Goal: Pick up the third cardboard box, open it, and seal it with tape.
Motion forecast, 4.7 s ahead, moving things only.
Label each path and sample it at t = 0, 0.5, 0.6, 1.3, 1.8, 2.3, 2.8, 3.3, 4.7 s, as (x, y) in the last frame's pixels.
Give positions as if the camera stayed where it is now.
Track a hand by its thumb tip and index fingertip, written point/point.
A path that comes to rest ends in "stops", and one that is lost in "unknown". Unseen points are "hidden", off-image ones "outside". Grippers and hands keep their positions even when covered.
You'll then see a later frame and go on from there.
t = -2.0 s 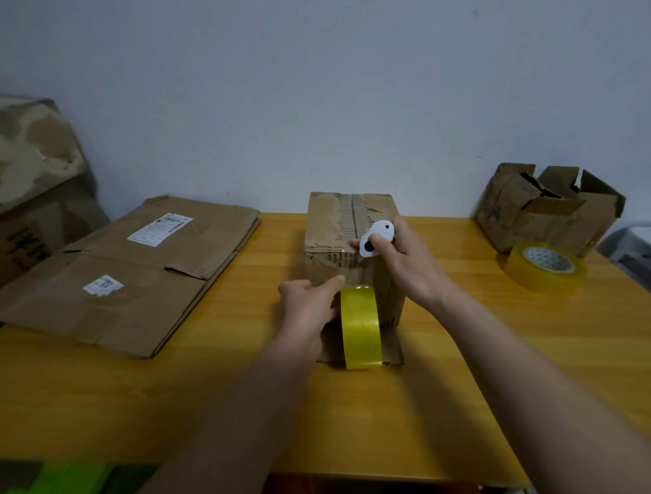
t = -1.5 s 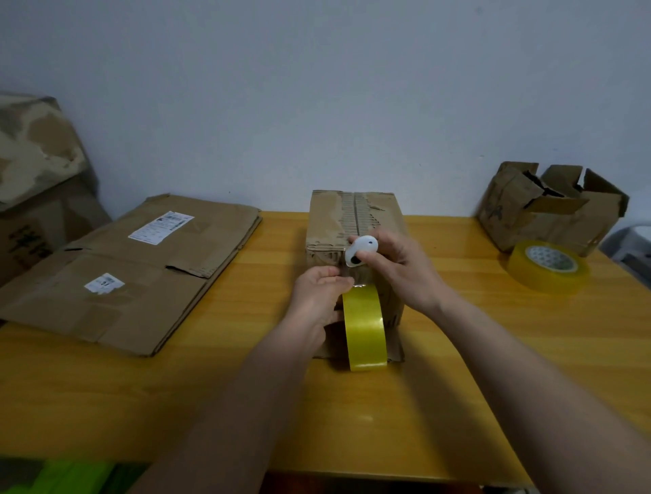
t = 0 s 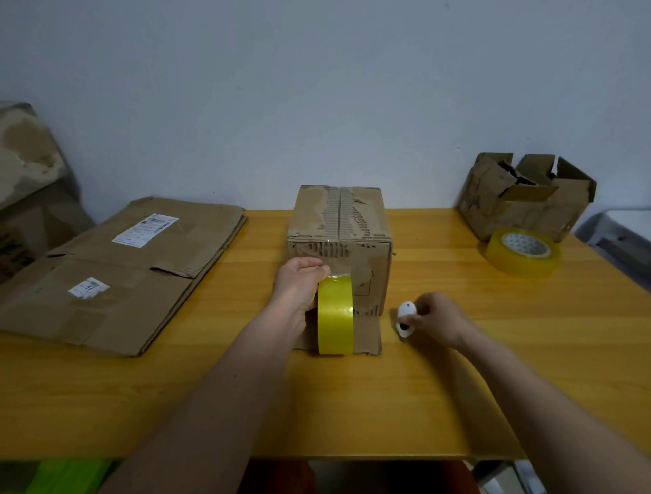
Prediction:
yellowish tape roll with green core: (336, 315) (329, 315) (328, 315) (320, 347) (336, 357) (350, 360) (354, 360) (354, 360) (351, 356)
left hand: (329, 269)/(325, 262) (329, 271)/(324, 263) (329, 271)/(326, 262) (315, 297)/(313, 288) (335, 321)/(332, 297) (350, 321)/(337, 295) (351, 325)/(343, 291) (347, 316)/(345, 306) (340, 312)/(341, 314)
right hand: (401, 317)/(411, 318) (325, 242)/(319, 218) (325, 245)/(318, 219) (340, 272)/(338, 260) (335, 303)/(344, 316) (348, 302)/(348, 316) (348, 301)/(353, 315) (347, 300)/(346, 311) (359, 311)/(367, 289)

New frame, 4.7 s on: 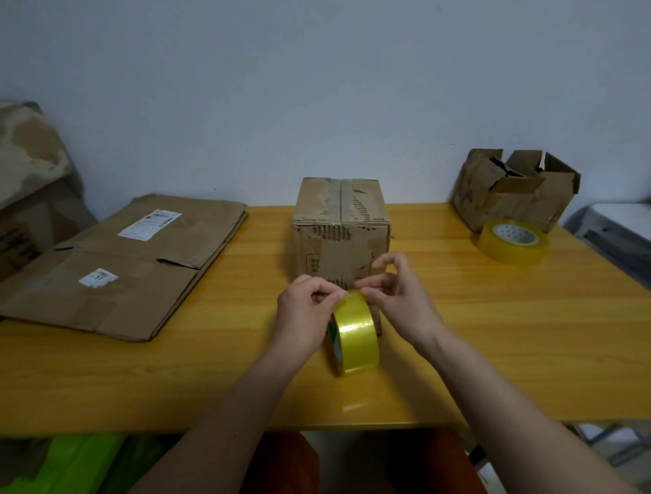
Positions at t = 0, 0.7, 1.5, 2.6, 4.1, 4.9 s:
yellowish tape roll with green core: (354, 332) (457, 329) (455, 313) stops
left hand: (343, 292)/(344, 294) (449, 287)/(454, 293) (328, 240)/(320, 220) (342, 240)/(346, 228) (361, 253)/(315, 194) (353, 278)/(336, 219)
right hand: (360, 291)/(367, 271) (445, 309)/(437, 286) (335, 228)/(334, 201) (336, 208)/(327, 206) (327, 225)/(328, 201) (376, 250)/(362, 207)

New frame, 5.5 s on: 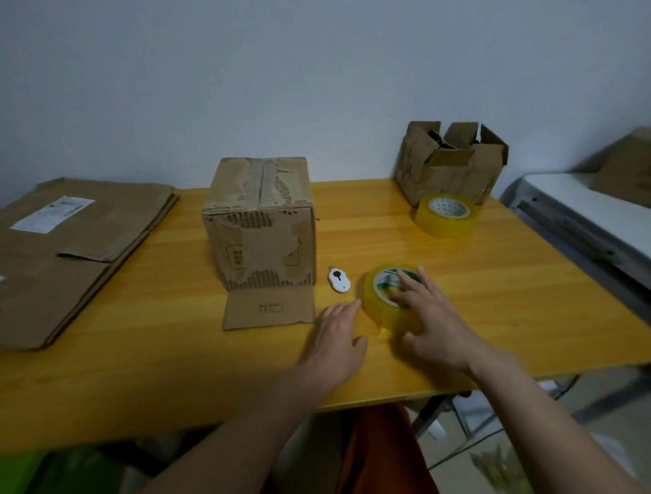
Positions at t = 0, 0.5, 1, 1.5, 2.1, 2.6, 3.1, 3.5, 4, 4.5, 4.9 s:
yellowish tape roll with green core: (395, 295) (375, 293) (343, 293) (334, 284) (334, 279) (327, 279) (326, 276) (321, 258) (349, 253) (346, 235) (367, 225)
left hand: (365, 329)/(355, 292) (359, 306)/(352, 292) (294, 272)/(297, 277) (286, 271)/(293, 265) (269, 269)/(278, 272) (262, 269)/(269, 278) (282, 286)/(282, 286) (260, 267)/(264, 268) (216, 251)/(216, 239) (205, 251)/(201, 246) (181, 213)/(176, 220)
right hand: (403, 330)/(388, 292) (363, 312)/(372, 281) (356, 321)/(355, 265) (350, 298)/(348, 264) (363, 293)/(356, 257) (362, 287)/(351, 254) (349, 278)/(357, 240) (339, 269)/(339, 237) (384, 255)/(381, 216) (385, 248)/(381, 205) (401, 233)/(390, 191)

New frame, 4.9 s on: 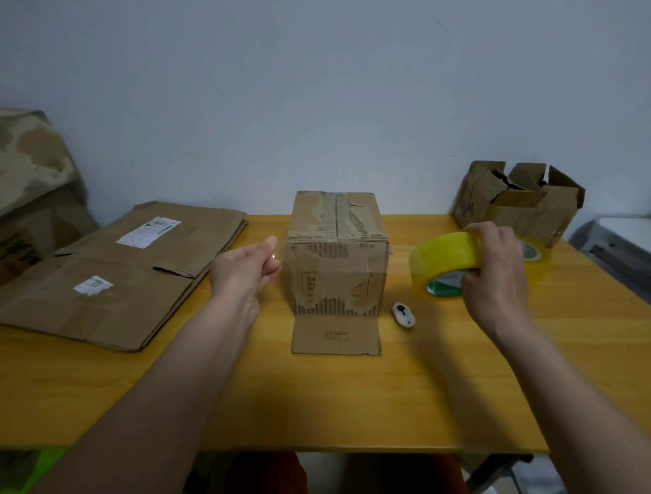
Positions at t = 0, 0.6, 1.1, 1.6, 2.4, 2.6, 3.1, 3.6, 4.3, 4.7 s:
small brown cardboard box with torn top surface: (338, 254) (338, 254) (333, 251) (331, 244) (367, 250) (377, 253) stops
yellowish tape roll with green core: (452, 265) (422, 262) (411, 266) (377, 289) (342, 308) (342, 308) (342, 308) (335, 323) (332, 326) (337, 322)
small white oval box cutter: (404, 315) (404, 315) (404, 315) (410, 309) (422, 300) (381, 234) (343, 232) (339, 231) (340, 225) (347, 268)
left hand: (273, 241)/(265, 247) (282, 238)/(282, 242) (275, 238)/(283, 229) (359, 242)/(312, 224) (348, 264)/(338, 224) (346, 265)/(348, 224) (344, 274)/(331, 279) (331, 288)/(338, 293) (322, 276)/(325, 287) (315, 270)/(323, 282)
right hand: (478, 274)/(469, 231) (447, 269)/(432, 238) (434, 273)/(421, 238) (393, 279)/(379, 248) (420, 310)/(420, 305) (371, 234)/(372, 235) (334, 225)/(340, 235) (325, 225)/(337, 229) (331, 228)/(334, 224) (348, 273)/(343, 261)

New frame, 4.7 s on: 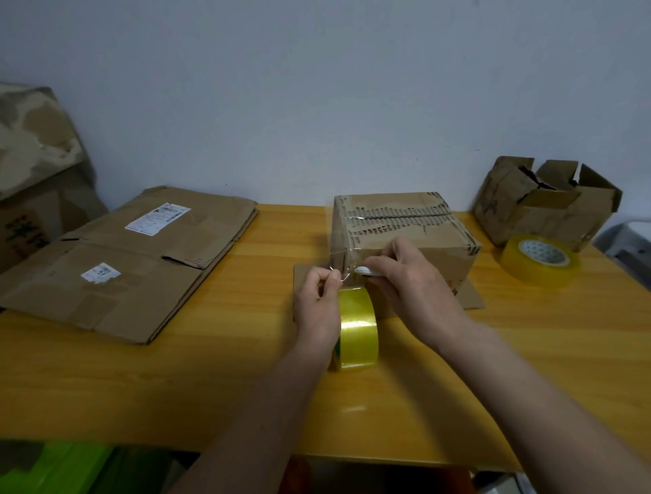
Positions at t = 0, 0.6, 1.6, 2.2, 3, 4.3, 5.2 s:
small brown cardboard box with torn top surface: (401, 251) (401, 251) (401, 251) (401, 251) (401, 251) (294, 267) (305, 263)
yellowish tape roll with green core: (356, 328) (345, 330) (351, 345) (371, 347) (373, 338) (451, 361) (451, 361)
small white oval box cutter: (368, 271) (404, 338) (398, 333) stops
left hand: (334, 270)/(341, 283) (334, 270)/(342, 281) (333, 285)/(344, 298) (358, 316)/(348, 302) (362, 303)/(362, 303) (314, 219)/(312, 237) (312, 235)/(321, 229)
right hand: (370, 276)/(364, 263) (406, 338)/(408, 332) (351, 294)/(356, 301) (372, 297)/(374, 309) (352, 337)/(367, 291) (375, 200)/(356, 218) (322, 249)/(317, 228)

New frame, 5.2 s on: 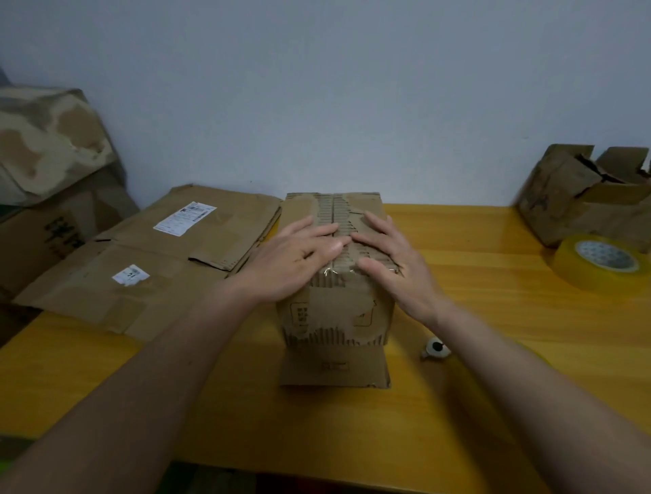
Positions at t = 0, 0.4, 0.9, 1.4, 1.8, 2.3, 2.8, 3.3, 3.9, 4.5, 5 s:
small brown cardboard box with torn top surface: (336, 271) (338, 267) (347, 271) (346, 271) (350, 269) (349, 270) (346, 269) (352, 262) (361, 257) (364, 257) (329, 273)
small white oval box cutter: (437, 348) (437, 348) (437, 348) (437, 348) (437, 348) (437, 348) (437, 348) (437, 348) (435, 346) (467, 321) (501, 295)
left hand: (344, 242)/(352, 232) (339, 286)/(316, 240) (327, 330)/(322, 248) (314, 332)/(318, 247) (257, 280)/(307, 238) (257, 281)/(302, 233) (275, 271)/(303, 233) (322, 234)/(339, 240) (375, 251)/(341, 209) (340, 264)/(358, 240) (394, 285)/(369, 240)
right hand: (354, 257)/(348, 232) (358, 289)/(355, 229) (321, 297)/(328, 227) (294, 283)/(312, 229) (293, 277)/(316, 243) (284, 264)/(320, 243) (289, 264)/(314, 244) (400, 217)/(377, 217) (429, 349)/(420, 331) (469, 232)/(476, 225) (437, 230)/(421, 245)

